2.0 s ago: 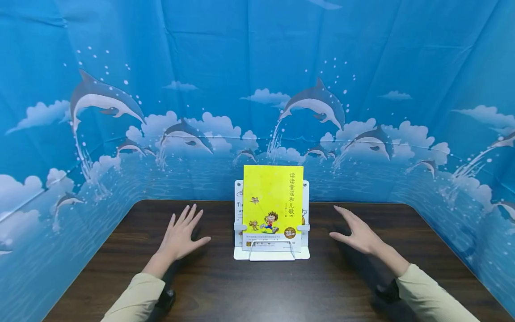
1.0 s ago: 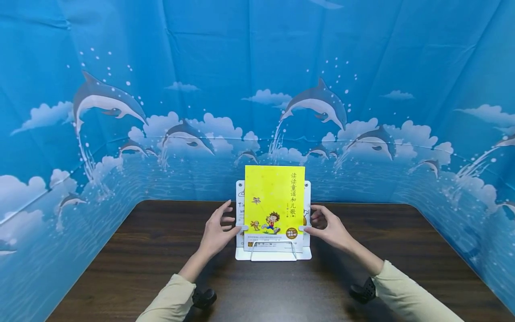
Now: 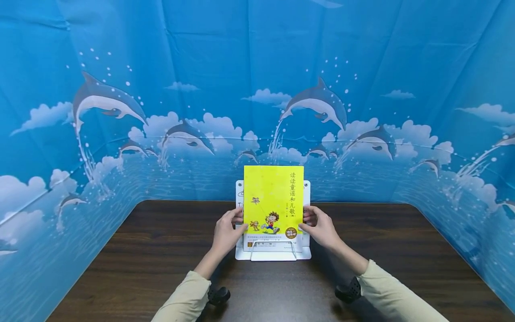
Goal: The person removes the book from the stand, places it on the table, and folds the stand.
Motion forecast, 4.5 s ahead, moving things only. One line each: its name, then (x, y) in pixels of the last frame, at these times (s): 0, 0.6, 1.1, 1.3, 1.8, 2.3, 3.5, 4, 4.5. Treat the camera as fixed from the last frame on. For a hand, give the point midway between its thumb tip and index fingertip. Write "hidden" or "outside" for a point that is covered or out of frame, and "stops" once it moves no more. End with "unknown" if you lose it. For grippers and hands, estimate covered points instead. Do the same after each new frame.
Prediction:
yellow children's book: (274, 208) (274, 208) (272, 207) (271, 206) (272, 202) (273, 188) (303, 190) (332, 210) (356, 234)
left hand: (239, 216) (239, 215) (239, 214) (238, 211) (239, 204) (237, 192) (266, 195) (295, 212) (320, 238)
right hand: (296, 216) (295, 216) (294, 214) (293, 212) (295, 204) (296, 191) (329, 193) (357, 211) (379, 234)

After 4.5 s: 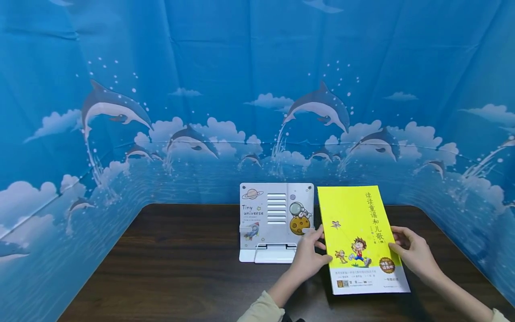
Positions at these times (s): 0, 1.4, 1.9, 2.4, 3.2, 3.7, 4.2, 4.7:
yellow children's book: (360, 236) (363, 264) stops
left hand: (323, 241) (334, 275) unknown
right hand: (384, 237) (385, 263) (384, 264) (387, 261) (365, 232) (333, 220) (312, 216) (307, 216)

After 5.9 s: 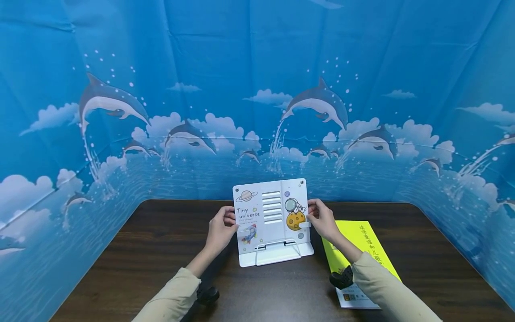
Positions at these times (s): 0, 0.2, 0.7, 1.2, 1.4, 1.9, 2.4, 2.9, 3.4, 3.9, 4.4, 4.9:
left hand: (231, 217) (231, 220) (232, 226) (236, 234) (235, 233) (229, 207) (232, 208) (231, 207) (231, 207) (232, 212) (238, 222) (246, 227)
right hand: (301, 210) (299, 208) (296, 205) (294, 204) (295, 202) (292, 230) (284, 246) (281, 243) (280, 242) (279, 239) (279, 233) (279, 229)

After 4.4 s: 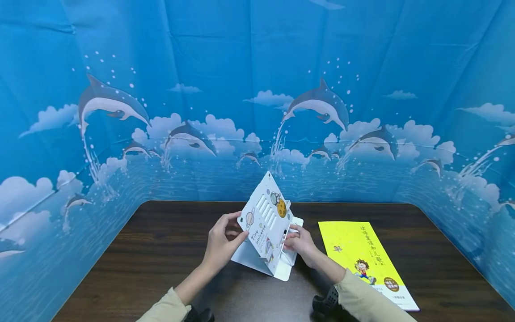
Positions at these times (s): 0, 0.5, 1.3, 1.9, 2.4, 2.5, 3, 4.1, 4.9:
white folding book stand: (269, 225) (270, 227) (274, 227) (273, 227) (273, 227) (273, 228) (273, 227) (282, 227) (285, 227)
left hand: (239, 224) (247, 228) (257, 232) (247, 231) (239, 245) (241, 245) (246, 247) stops
right hand: (280, 234) (280, 231) (282, 229) (284, 226) (269, 239) (268, 239) (268, 239) (283, 236) (287, 237)

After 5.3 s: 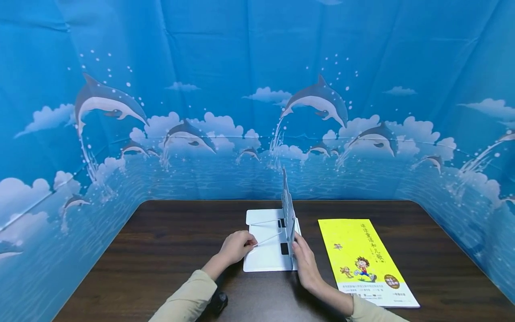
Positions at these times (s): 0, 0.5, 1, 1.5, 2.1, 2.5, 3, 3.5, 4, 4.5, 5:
white folding book stand: (284, 224) (284, 225) (284, 225) (281, 225) (277, 224) (268, 223) (263, 223) (260, 227) (257, 232) (256, 236) (257, 237)
left hand: (249, 246) (248, 245) (247, 231) (252, 220) (258, 218) (248, 221) (240, 225) (230, 232) (219, 243) (216, 253) (216, 257)
right hand: (286, 235) (286, 235) (284, 235) (281, 235) (274, 235) (261, 240) (263, 246) (268, 256) stops

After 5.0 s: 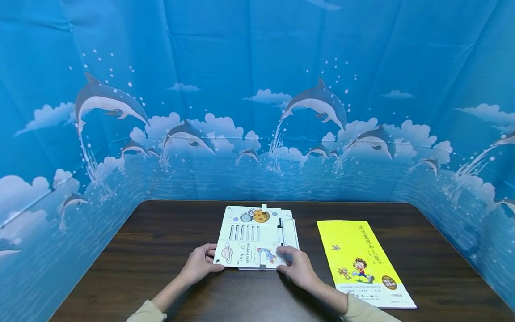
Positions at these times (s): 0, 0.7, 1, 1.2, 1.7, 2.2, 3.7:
right hand: (270, 259) (284, 247) (284, 247) (283, 248) (280, 250) (278, 249) unknown

